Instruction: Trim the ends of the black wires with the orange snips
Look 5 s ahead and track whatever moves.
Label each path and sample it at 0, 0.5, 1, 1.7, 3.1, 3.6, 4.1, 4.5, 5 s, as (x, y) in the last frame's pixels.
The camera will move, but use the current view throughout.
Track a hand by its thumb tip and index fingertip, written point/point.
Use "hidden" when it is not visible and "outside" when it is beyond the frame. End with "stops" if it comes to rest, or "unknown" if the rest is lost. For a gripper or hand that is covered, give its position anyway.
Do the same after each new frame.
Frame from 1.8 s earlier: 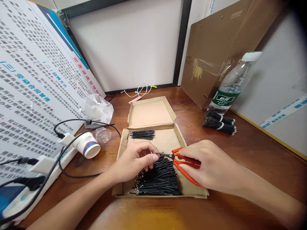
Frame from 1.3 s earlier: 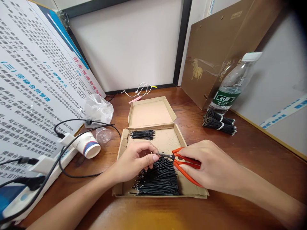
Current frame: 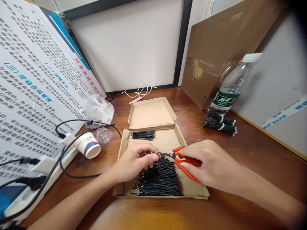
orange-handled snips: (180, 158) (180, 160) (180, 158) (180, 159) (180, 157) (182, 151) stops
short black wire: (157, 153) (157, 153) (157, 153) (157, 154) (157, 153) (147, 142) (146, 138) hidden hidden
left hand: (160, 156)/(159, 162) (159, 155)/(160, 161) (159, 155)/(160, 161) (159, 154)/(160, 161) (159, 157)/(159, 158) (145, 143)/(147, 146) (143, 139)/(145, 143) (146, 149)/(146, 151) (148, 145)/(149, 148)
right hand: (180, 160)/(195, 167) (180, 161)/(194, 169) (181, 159)/(193, 168) (180, 160)/(194, 170) (179, 157)/(187, 165) (179, 152)/(181, 156) (177, 152)/(184, 159) (178, 152)/(181, 156) (179, 154)/(186, 161)

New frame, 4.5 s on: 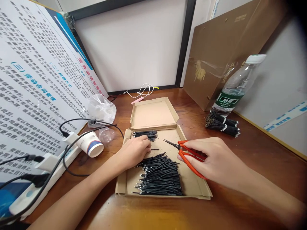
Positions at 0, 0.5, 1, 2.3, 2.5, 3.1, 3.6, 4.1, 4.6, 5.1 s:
orange-handled snips: (184, 151) (183, 152) (182, 154) (181, 158) stops
short black wire: (152, 149) (152, 144) (155, 148) (158, 152) stops
left hand: (148, 148)/(148, 151) (151, 144)/(152, 147) (154, 148)/(156, 150) (158, 152)/(160, 156) (158, 153)/(160, 157) (160, 153)/(161, 158) (160, 152)/(161, 155) (162, 153)/(162, 155) (161, 154)/(161, 156) (161, 154)/(161, 158)
right hand: (181, 152)/(184, 156) (182, 154)/(188, 161) (182, 156)/(195, 164) (179, 160)/(190, 167) (181, 160)/(192, 167) (181, 160)/(194, 167) stops

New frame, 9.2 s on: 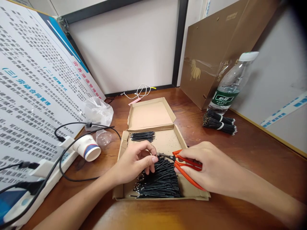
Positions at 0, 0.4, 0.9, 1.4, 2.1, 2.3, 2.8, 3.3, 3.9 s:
left hand: (158, 158)/(155, 158) (158, 157)/(155, 158) (158, 157)/(156, 159) (158, 157)/(156, 159) (158, 158)/(156, 161) (157, 157)/(157, 161) (157, 157)/(158, 163) stops

